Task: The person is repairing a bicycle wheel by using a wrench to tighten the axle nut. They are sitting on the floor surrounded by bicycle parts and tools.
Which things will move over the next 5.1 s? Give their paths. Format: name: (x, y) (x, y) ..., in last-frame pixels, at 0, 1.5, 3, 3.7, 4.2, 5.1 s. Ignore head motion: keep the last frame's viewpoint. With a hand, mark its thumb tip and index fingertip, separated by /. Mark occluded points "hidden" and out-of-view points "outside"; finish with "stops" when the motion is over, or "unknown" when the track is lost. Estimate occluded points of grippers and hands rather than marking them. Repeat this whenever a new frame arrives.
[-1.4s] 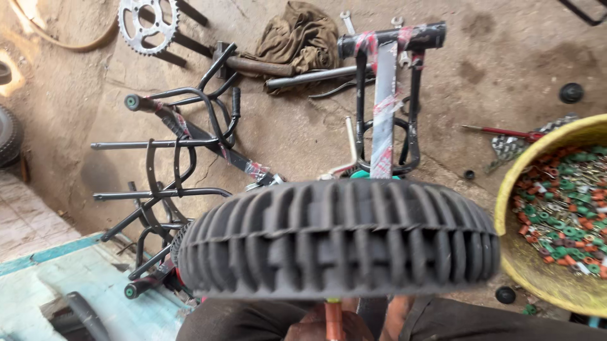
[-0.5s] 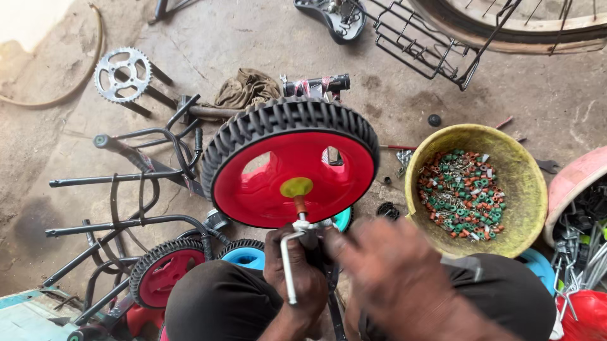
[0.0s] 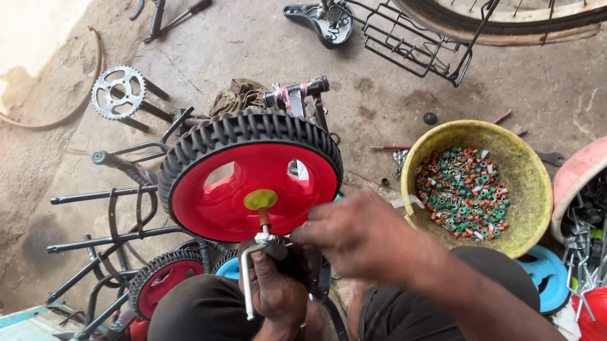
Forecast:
black tricycle frame with red wheel: (260, 192) (270, 182) (202, 224) (205, 219) (204, 215) (196, 216)
long thin metal wrench: (351, 223) (350, 194) (277, 302) (277, 290) (275, 284) (270, 283)
left hand: (257, 252)/(274, 246) (270, 236)/(293, 237) (191, 297)/(211, 270) (178, 304)/(208, 271) (175, 300)/(204, 270) (185, 285)/(198, 264)
right hand: (325, 246)/(308, 245) (320, 213)/(338, 204) (255, 311)/(244, 277) (253, 306)/(241, 279) stops

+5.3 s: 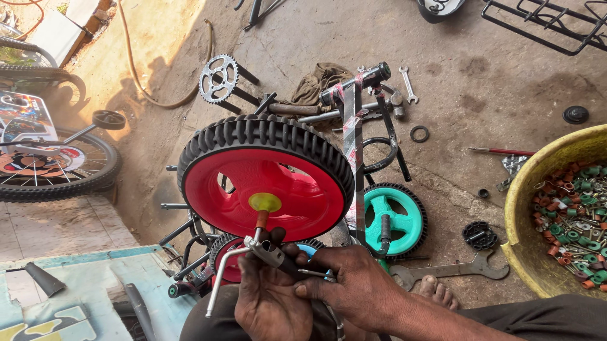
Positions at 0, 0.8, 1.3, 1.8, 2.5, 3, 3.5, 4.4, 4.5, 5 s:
black tricycle frame with red wheel: (267, 197) (275, 197) (279, 193) (266, 198) (267, 195) (262, 195) (260, 195) (268, 175) (269, 175) (254, 188)
long thin metal wrench: (322, 275) (326, 272) (313, 253) (304, 258) (305, 253) (302, 251) (299, 249) (235, 247) (234, 234) (229, 239)
left hand: (240, 265)/(263, 235) (275, 261)/(278, 219) (276, 251)/(266, 228) (243, 258)/(262, 232) (256, 261)/(258, 244) (240, 261)/(253, 246) (237, 260)/(250, 244) (262, 255)/(275, 242) (263, 252)/(270, 237) (242, 254)/(257, 234)
right hand: (300, 291)/(293, 261) (307, 296)/(323, 283) (295, 275)/(284, 239) (282, 266)/(280, 261) (281, 263)/(300, 275) (276, 262)/(298, 273) (277, 261)/(290, 270) (234, 245)/(219, 229) (225, 260)/(246, 255) (219, 256)/(230, 254)

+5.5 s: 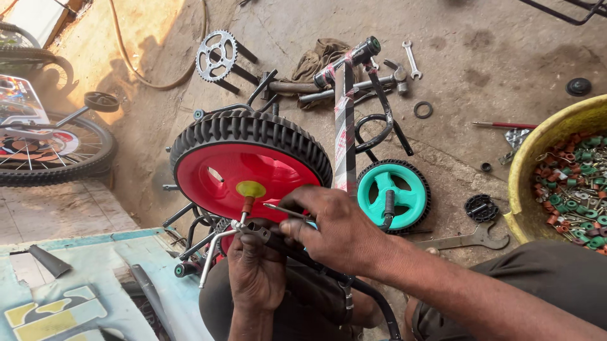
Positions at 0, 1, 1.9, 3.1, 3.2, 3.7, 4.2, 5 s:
black tricycle frame with red wheel: (251, 184) (256, 185) (261, 172) (250, 172) (252, 171) (255, 168) (257, 165) (250, 164)
long thin metal wrench: (303, 217) (293, 237) (300, 223) (288, 215) (291, 215) (295, 211) (296, 208) (338, 200)
left hand: (243, 240)/(248, 208) (251, 241)/(264, 235) (254, 232)/(258, 220) (246, 234)/(243, 223) (246, 233)/(248, 225) (251, 217)/(244, 209) (255, 214)/(251, 215) (244, 214)/(255, 193)
right hand: (285, 227)/(283, 209) (268, 247)/(278, 247) (276, 241)/(292, 240) (264, 235)/(275, 238) (266, 236)/(278, 240) (267, 236)/(282, 236) (270, 232)/(285, 231) (337, 205)/(349, 204)

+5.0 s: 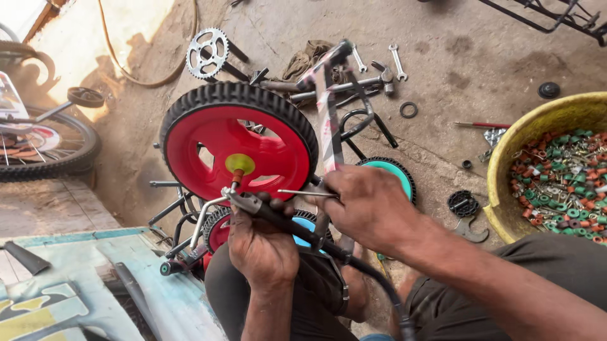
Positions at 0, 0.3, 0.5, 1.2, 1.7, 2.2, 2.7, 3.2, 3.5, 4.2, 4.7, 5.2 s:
black tricycle frame with red wheel: (240, 159) (243, 153) (270, 135) (275, 143) (266, 149) (268, 150) (270, 151) (275, 150) (280, 148) (292, 143) (304, 140) (292, 141)
long thin metal wrench: (327, 195) (303, 208) (322, 196) (286, 166) (356, 179) (358, 195) (362, 198) (370, 204) (376, 203) (382, 193) (387, 159) (355, 154)
left hand: (233, 210)/(244, 189) (235, 196)/(240, 171) (251, 179)/(270, 169) (258, 195)/(270, 182) (248, 200)/(267, 187) (247, 204)/(268, 191) (252, 202)/(276, 189) (257, 197)/(283, 184) (267, 207)/(283, 186) (279, 191)/(297, 188) (296, 184)/(324, 182) (287, 182)/(310, 179)
right hand: (325, 200)/(338, 199) (289, 213)/(292, 199) (311, 210)/(309, 204) (281, 177)/(283, 173) (347, 188)/(333, 186) (345, 210)/(328, 198) (346, 216)/(331, 201) (352, 227)/(340, 210) (336, 235)/(328, 208) (362, 201)/(353, 199) (349, 186)/(339, 176) (326, 177)/(317, 171)

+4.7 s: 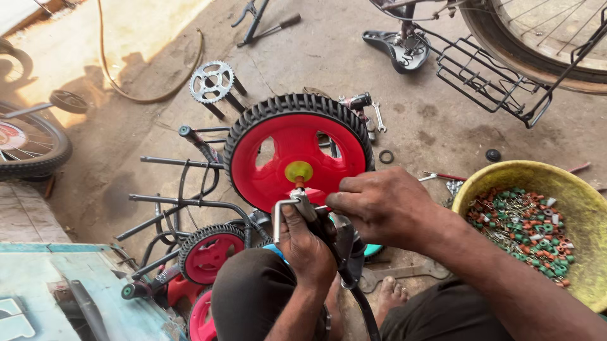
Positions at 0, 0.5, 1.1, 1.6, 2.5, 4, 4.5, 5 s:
black tricycle frame with red wheel: (299, 168) (286, 169) (283, 171) (275, 183) (251, 207) (231, 223) (232, 219) (236, 212)
long thin metal wrench: (375, 191) (344, 185) (341, 189) (357, 214) (305, 290) (282, 315) (281, 310) (288, 292)
left hand: (287, 208)/(313, 209) (276, 206)/(298, 206) (269, 207)/(290, 200) (262, 225)/(276, 208) (228, 268)/(250, 255) (211, 284)/(221, 266) (216, 283)/(221, 265) (214, 276)/(237, 262)
right hand: (339, 213)/(330, 204) (315, 204)/(309, 197) (314, 208)/(297, 199) (331, 241)/(327, 221) (303, 303)/(299, 267) (275, 310)/(265, 274) (273, 302)/(263, 269) (266, 299)/(260, 271)

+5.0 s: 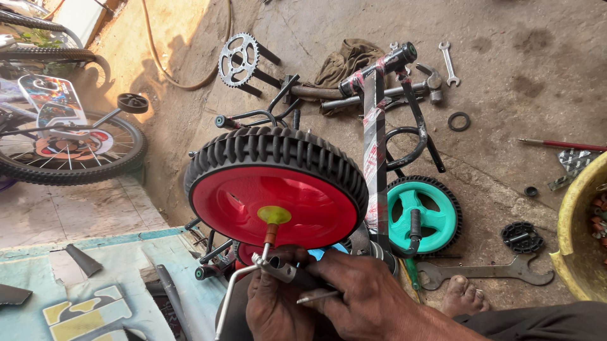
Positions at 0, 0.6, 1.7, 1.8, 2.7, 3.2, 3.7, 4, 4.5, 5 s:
black tricycle frame with red wheel: (275, 208) (279, 201) (276, 211) (278, 211) (282, 202) (284, 199) (278, 204) (278, 205) (278, 199) (316, 149)
long thin metal wrench: (328, 296) (306, 268) (304, 278) (306, 277) (318, 262) (326, 256) (322, 257) (320, 256) (321, 251) (486, 142)
left hand: (261, 269)/(282, 255) (266, 255)/(272, 250) (271, 285)/(275, 259) (271, 286)/(274, 267) (287, 258)/(275, 254) (274, 266)/(280, 237) (281, 256)/(269, 255) (250, 262)/(263, 242) (269, 254)/(286, 247) (353, 190)/(365, 211)
right hand: (305, 303)/(299, 273) (275, 275)/(295, 267) (277, 291)/(289, 272) (277, 294)/(291, 277) (285, 280)/(311, 266) (304, 275)/(325, 281) (294, 278)/(308, 278) (294, 276)/(311, 281) (294, 269)/(310, 273) (456, 138)/(433, 162)

